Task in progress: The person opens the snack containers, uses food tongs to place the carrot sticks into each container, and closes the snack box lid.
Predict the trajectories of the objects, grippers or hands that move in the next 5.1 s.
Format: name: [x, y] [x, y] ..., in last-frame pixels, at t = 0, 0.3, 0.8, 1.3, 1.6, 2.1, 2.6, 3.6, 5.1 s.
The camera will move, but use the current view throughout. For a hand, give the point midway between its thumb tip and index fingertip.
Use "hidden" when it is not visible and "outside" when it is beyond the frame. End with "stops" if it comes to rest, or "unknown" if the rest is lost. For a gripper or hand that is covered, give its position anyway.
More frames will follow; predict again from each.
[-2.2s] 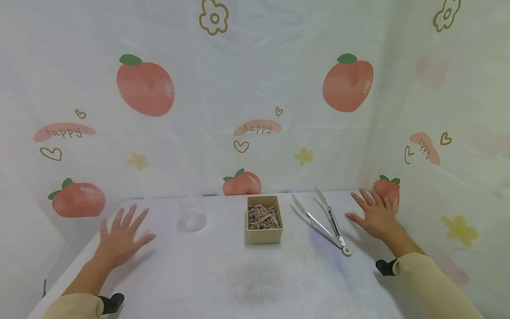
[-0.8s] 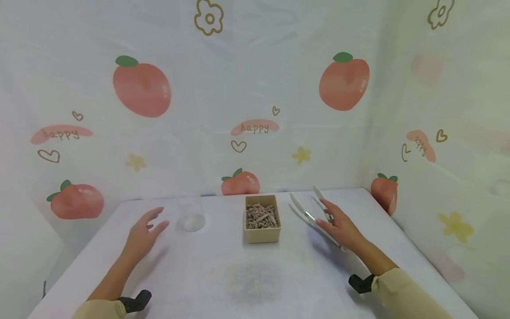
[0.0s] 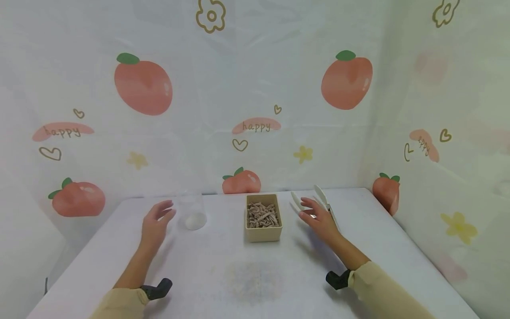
clear plastic jar: [193, 214] [193, 214] [193, 214] [193, 214] [193, 214] [193, 214] [193, 214] [201, 212] [226, 214]
clear round jar lid: [190, 200] [190, 200] [190, 200] [190, 200] [190, 200] [190, 200] [189, 200] [199, 198] [223, 200]
left hand: [167, 206] [170, 204] [176, 202] [180, 201] [180, 200] [184, 200] [186, 203] [197, 201] [222, 205]
right hand: [298, 207] [291, 207] [280, 211] [274, 215] stops

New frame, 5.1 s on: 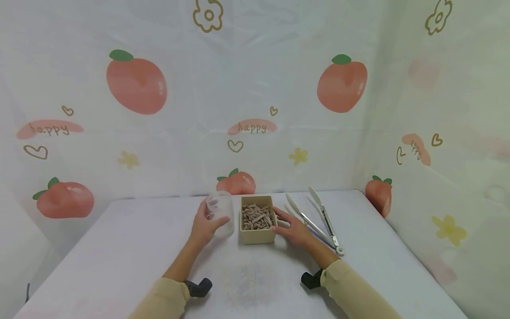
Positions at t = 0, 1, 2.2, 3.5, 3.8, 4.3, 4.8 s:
left hand: [217, 207] [224, 212] stops

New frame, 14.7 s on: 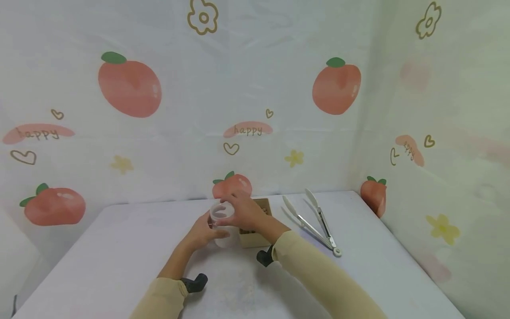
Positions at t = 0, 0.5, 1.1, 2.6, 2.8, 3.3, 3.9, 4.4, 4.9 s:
clear round jar lid: [222, 211] [223, 210] [223, 211] [231, 202] [234, 207] [246, 221] [251, 241] [259, 257] [264, 268]
right hand: [215, 216] [218, 213] [218, 216] [227, 207] [231, 213] [237, 225] [248, 246] [257, 260] [263, 271]

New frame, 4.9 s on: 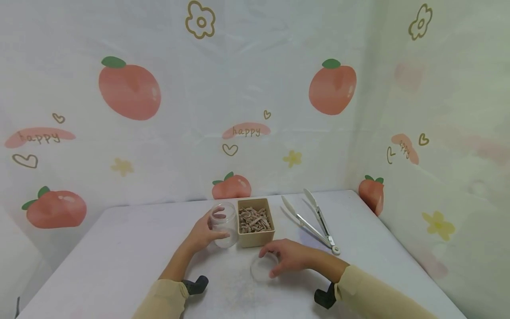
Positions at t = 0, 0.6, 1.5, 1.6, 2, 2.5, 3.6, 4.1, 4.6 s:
white-tipped metal food tongs: [314, 224] [314, 224] [314, 224] [314, 224] [314, 224] [313, 223] [312, 221] [314, 219] [318, 212]
right hand: [263, 269] [265, 271] [297, 233] [300, 229] [309, 221] [315, 226] [321, 230] [328, 229] [331, 218]

